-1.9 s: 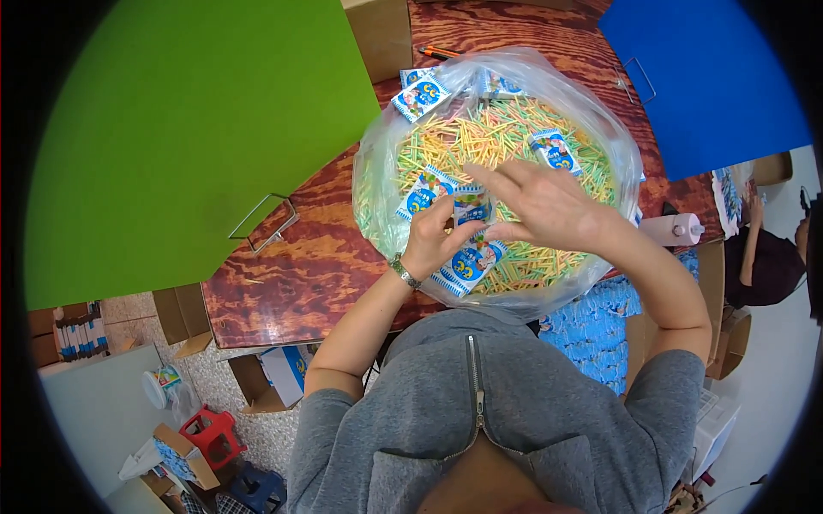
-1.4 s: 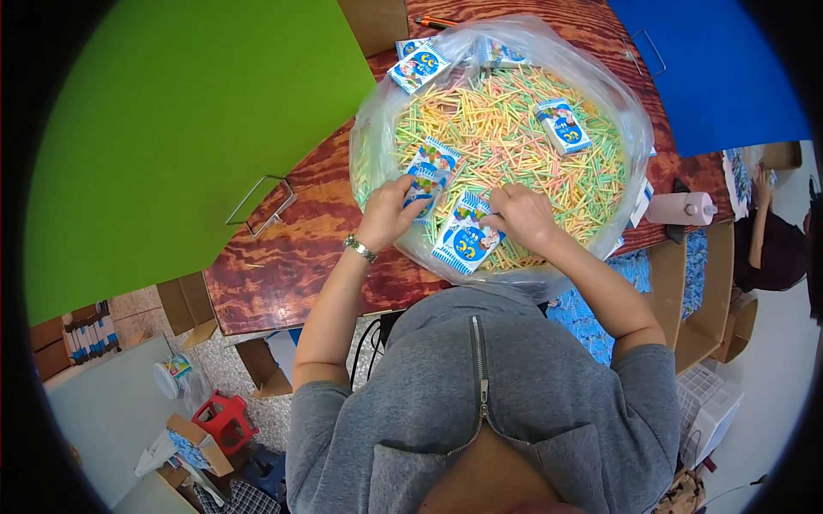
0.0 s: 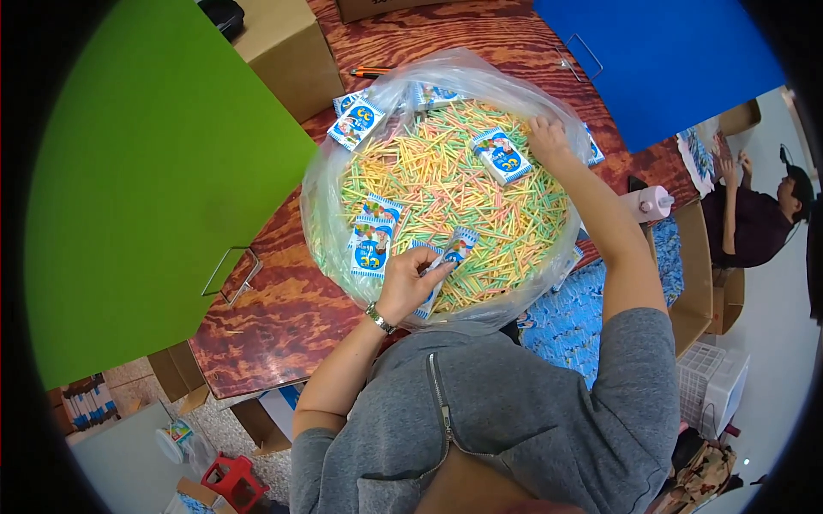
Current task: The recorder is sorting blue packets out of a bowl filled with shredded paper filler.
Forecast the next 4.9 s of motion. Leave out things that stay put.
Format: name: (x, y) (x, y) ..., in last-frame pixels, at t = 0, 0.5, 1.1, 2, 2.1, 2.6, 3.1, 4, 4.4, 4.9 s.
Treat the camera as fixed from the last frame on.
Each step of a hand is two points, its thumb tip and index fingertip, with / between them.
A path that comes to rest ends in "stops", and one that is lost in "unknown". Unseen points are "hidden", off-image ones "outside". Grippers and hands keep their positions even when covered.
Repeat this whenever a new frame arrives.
blue and white packet: (453, 253) (436, 240) (424, 219) (422, 231) (420, 236) (435, 248) (450, 239) (385, 238) (356, 246) (381, 288)
bunch of green candy sticks: hidden hidden (453, 196) (428, 219) hidden hidden hidden hidden hidden hidden
left hand: (448, 266)/(437, 269) (438, 252)/(431, 256) (425, 230)/(407, 233) (414, 244)/(413, 226) (418, 246)/(414, 225) (414, 239)/(412, 233) (449, 256)/(441, 229) (376, 227)/(399, 219) (361, 254)/(363, 237) (383, 286)/(375, 274)
right hand: (536, 142)/(540, 141) (552, 140)/(554, 137) (473, 215)/(489, 202) (451, 242)/(449, 203) (445, 247)/(423, 192) (459, 204)/(448, 190) (472, 244)/(464, 214) (403, 224)/(390, 195) (426, 270)/(415, 256) (438, 321)/(433, 317)

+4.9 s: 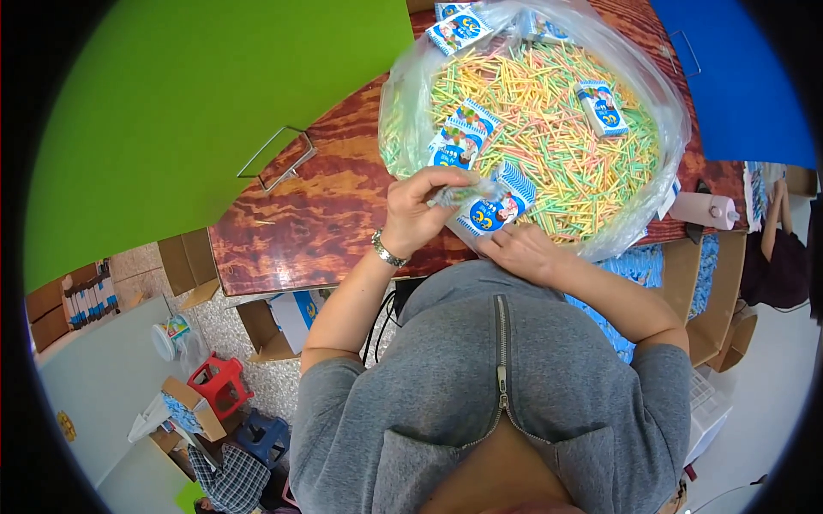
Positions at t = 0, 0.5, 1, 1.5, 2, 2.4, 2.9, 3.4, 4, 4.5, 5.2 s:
blue and white packet: (468, 194) (474, 207) (478, 206) (451, 163) (440, 164) stops
blue and white packet: (495, 208) (495, 208) (495, 208) (495, 208) (514, 196) (533, 194) (603, 162) (570, 168) (543, 174) (562, 184) (562, 179)
thick stack of blue and white packets: (601, 109) (601, 109) (601, 109) (601, 109) (601, 109) (601, 109) (601, 109) (593, 102) (533, 90) (540, 94) (540, 94)
left hand: (464, 195)/(462, 178) (468, 206)/(469, 186) (478, 210)/(481, 189) (452, 174)/(447, 162) (486, 205)/(485, 175) (496, 196)/(493, 166) (538, 177)/(530, 175) (527, 188)/(517, 190) (513, 195)/(503, 195) (524, 207)/(521, 203) (525, 203)/(513, 203)
right hand: (498, 251)/(494, 245) (524, 235)/(515, 225) (516, 219)/(520, 214) (515, 191)/(534, 169) (513, 189)/(526, 181) (527, 188)/(528, 182) (563, 172)/(563, 159) (588, 124)/(603, 96) (550, 91)/(559, 70) (624, 109)/(626, 110) (628, 116)/(630, 113)

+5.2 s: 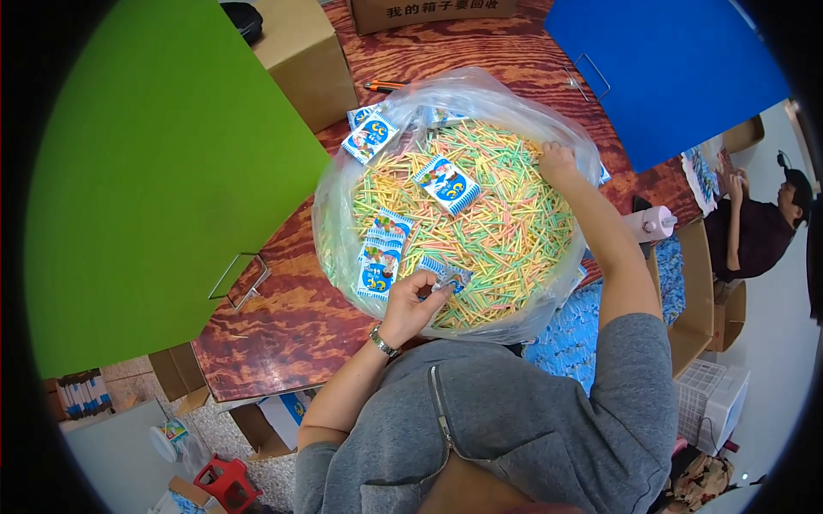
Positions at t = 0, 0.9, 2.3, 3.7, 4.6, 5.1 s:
blue and white packet: (450, 279) (434, 236) (421, 245) (388, 272) (392, 265) (392, 265)
blue and white packet: (431, 267) (431, 267) (431, 267) (431, 267) (458, 265) (453, 272)
bunch of green candy sticks: hidden (473, 216) (444, 240) hidden hidden hidden
left hand: (450, 291)/(439, 294) (435, 245)/(420, 248) (422, 255)/(412, 252) (383, 280)/(379, 272) (454, 278)/(439, 280) (451, 284)/(436, 289)
right hand: (546, 166)/(548, 161) (482, 231)/(490, 223) (465, 255)/(474, 238) (440, 276)/(448, 258) (525, 176)/(521, 170) (575, 154)/(560, 141)

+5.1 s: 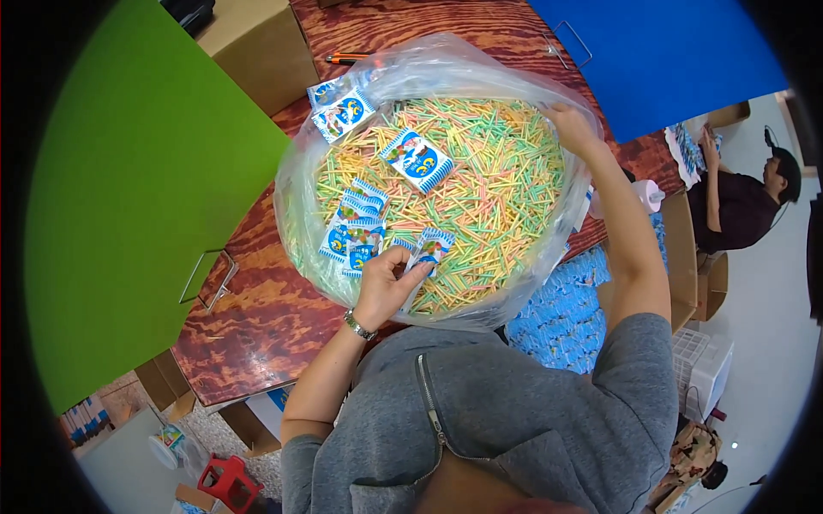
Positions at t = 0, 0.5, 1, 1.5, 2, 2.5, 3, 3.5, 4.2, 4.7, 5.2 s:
blue and white packet: (430, 252) (437, 256) (436, 256) (432, 247) (452, 174) (459, 203) (442, 202) (445, 219) (394, 217) (395, 221) (403, 234)
bunch of yellow candy sticks: hidden hidden hidden (521, 122) (485, 214) (479, 199) (473, 185) (458, 191) (424, 205) (420, 218) (421, 241)
left hand: (428, 266)/(412, 272) (434, 270)/(418, 277) (432, 271)/(417, 279) (432, 258)/(421, 265) (448, 172)/(459, 164) (451, 196)/(462, 188) (433, 200)/(445, 190) (436, 222)/(446, 220) (406, 229)/(385, 224) (389, 230)/(381, 225) (402, 236)/(395, 222)
right hand: (556, 123)/(540, 110) (523, 125)/(525, 115) (521, 129)/(520, 115) (532, 133)/(533, 127) (476, 191)/(463, 196) (442, 220)/(436, 197) (460, 202)/(450, 198) (446, 218)/(443, 230) (432, 225)/(402, 176) (444, 232)/(394, 182) (429, 256)/(363, 182)

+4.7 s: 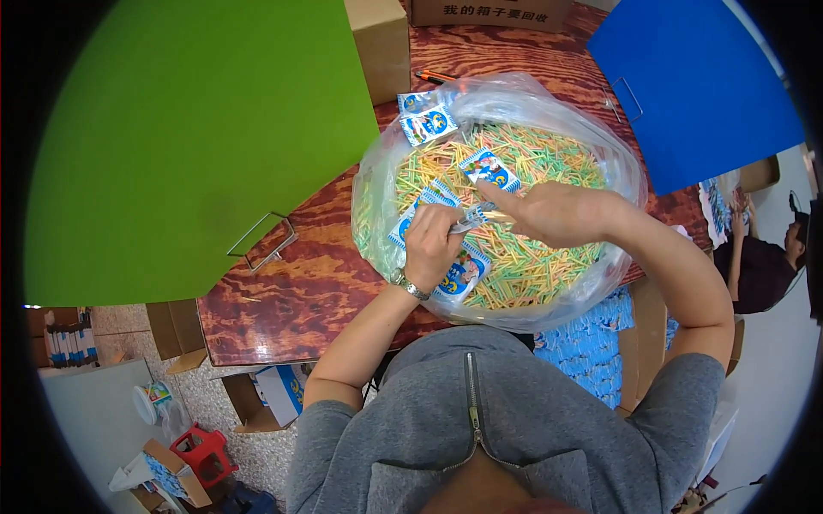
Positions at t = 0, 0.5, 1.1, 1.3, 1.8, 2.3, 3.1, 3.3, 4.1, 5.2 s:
blue and white packet: (471, 218) (476, 230) (450, 217) (420, 239) (423, 237) (406, 235) stops
blue and white packet: (460, 274) (460, 274) (460, 274) (460, 274) (460, 274) (466, 260) (465, 247) (461, 250) (468, 255) (493, 214)
left hand: (463, 226)/(460, 218) (473, 234)/(473, 218) (447, 233)/(444, 220) (417, 244)/(408, 235) (423, 238)/(419, 220) (459, 261)/(453, 256) (461, 262)/(447, 262) (457, 264)/(445, 263) (464, 267)/(450, 267) (496, 223)/(500, 216)
right hand: (516, 231)/(482, 182) (503, 247)/(460, 174) (490, 215)/(476, 181) (520, 204)/(521, 199) (481, 261)/(486, 250) (491, 250)/(489, 243) (568, 155)/(565, 154) (572, 160)/(569, 158) (549, 157)/(551, 156) (560, 176)/(565, 190)

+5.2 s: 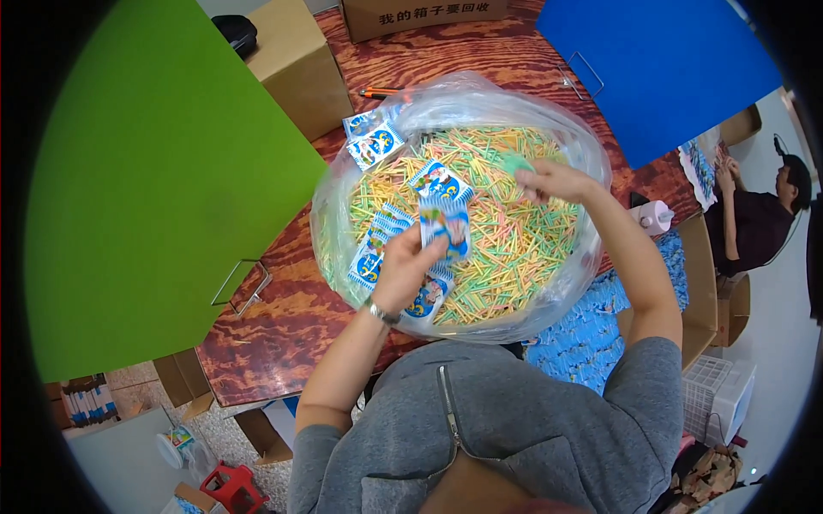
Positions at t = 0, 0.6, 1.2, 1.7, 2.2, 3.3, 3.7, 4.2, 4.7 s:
blue and white packet: (445, 229) (416, 218) (410, 230) (408, 238) (415, 239) (382, 270) (384, 261) stops
blue and white packet: (427, 297) (427, 297) (427, 297) (427, 297) (427, 297) (427, 297) (431, 288) (445, 275) (444, 274)
bunch of green candy sticks: (517, 166) (487, 213) (439, 218) (440, 224) (435, 227) hidden hidden hidden hidden
left hand: (449, 238)/(454, 228) (427, 232)/(422, 233) (420, 237)/(403, 238) (414, 241)/(397, 242) (411, 244)/(404, 237) (381, 282)/(372, 269) (424, 291)/(416, 276) (439, 284)/(425, 284) (441, 282)/(427, 286)
right hand: (518, 172)/(527, 184) (486, 229)/(488, 239) (454, 231)/(467, 211) (463, 235)/(467, 218) (454, 244)/(459, 213) (437, 277)/(449, 262) (452, 270)/(452, 263) (484, 209)/(480, 203) (495, 191)/(510, 181)

